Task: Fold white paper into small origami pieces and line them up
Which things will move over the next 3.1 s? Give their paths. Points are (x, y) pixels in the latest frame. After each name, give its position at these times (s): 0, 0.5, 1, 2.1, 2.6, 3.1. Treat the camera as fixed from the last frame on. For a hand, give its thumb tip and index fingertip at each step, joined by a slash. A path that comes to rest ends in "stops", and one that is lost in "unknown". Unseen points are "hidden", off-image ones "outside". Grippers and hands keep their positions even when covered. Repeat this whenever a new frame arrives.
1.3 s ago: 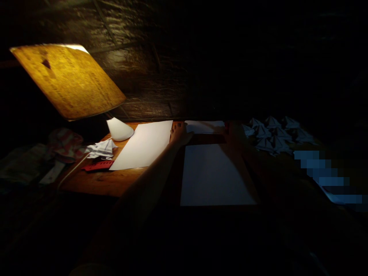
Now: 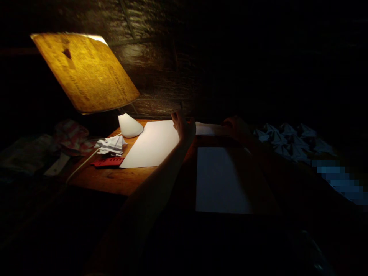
white square paper sheet: (227, 179) (227, 179) (228, 178) (224, 152) (224, 152) (226, 146)
left hand: (190, 119)/(186, 110) (194, 121)/(196, 116) (219, 154)/(216, 146) (208, 120)/(202, 127) (206, 119)/(202, 125) (216, 131)/(212, 131)
right hand: (224, 126)/(222, 124) (227, 127)/(226, 122) (240, 156)/(236, 145) (251, 128)/(249, 132) (253, 127)/(250, 132) (257, 125)/(255, 129)

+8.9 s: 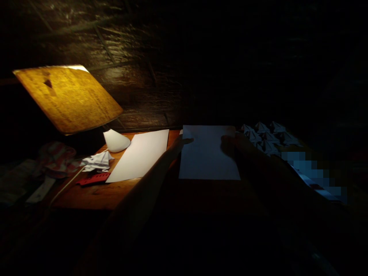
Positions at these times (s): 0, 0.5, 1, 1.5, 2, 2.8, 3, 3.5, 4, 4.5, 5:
white square paper sheet: (209, 152) (208, 153) (209, 156) (210, 167) (210, 167) (214, 166) (214, 160) (207, 153) (209, 166) (213, 163) (206, 153)
left hand: (195, 139)/(193, 136) (196, 141)/(195, 135) (198, 145)/(200, 136) (202, 143)/(205, 142) (201, 154)/(203, 144) (198, 140)/(200, 133) (197, 141)/(196, 132) (190, 133)/(191, 134) (194, 135)/(196, 138) (204, 146)/(212, 143) (205, 156)/(207, 135)

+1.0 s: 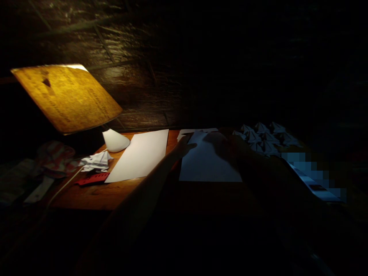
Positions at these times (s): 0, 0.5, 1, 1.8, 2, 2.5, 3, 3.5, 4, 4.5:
white square paper sheet: (209, 156) (210, 167) (210, 168) (213, 167) (214, 160) (207, 153) (209, 166) (212, 163) (206, 154) (202, 155)
left hand: (198, 146)/(199, 136) (201, 143)/(204, 142) (201, 154)/(203, 144) (198, 140)/(200, 133) (197, 141)/(196, 132) (190, 133)/(191, 134) (194, 135)/(196, 138) (203, 147)/(212, 144) (205, 156)/(206, 135) (201, 157)/(205, 137)

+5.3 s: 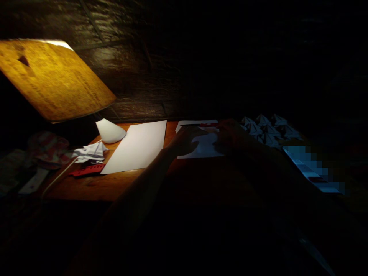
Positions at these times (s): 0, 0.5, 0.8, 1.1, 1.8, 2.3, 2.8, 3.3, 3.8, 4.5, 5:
left hand: (197, 143)/(207, 135) (203, 158)/(211, 138) (201, 154)/(209, 137) (199, 153)/(205, 142) (199, 153)/(205, 146) stops
right hand: (216, 144)/(214, 129) (219, 147)/(210, 135) (216, 152)/(209, 135) stops

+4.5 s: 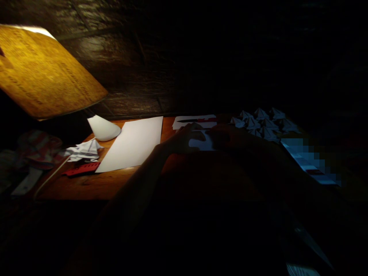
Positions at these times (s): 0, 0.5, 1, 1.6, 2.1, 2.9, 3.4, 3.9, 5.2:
left hand: (196, 149)/(203, 142) (196, 150)/(203, 142) (196, 149)/(204, 142) (190, 143)/(198, 139) (187, 144)/(197, 139) (187, 144)/(197, 138) stops

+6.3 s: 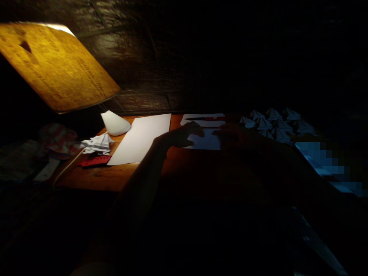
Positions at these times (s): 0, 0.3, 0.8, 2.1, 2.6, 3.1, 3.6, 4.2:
left hand: (191, 143)/(202, 137) (191, 143)/(202, 137) (191, 143)/(202, 137) (190, 143)/(202, 137) (191, 144)/(202, 137) (190, 144)/(201, 138) (199, 145)/(201, 139) (203, 148)/(202, 139)

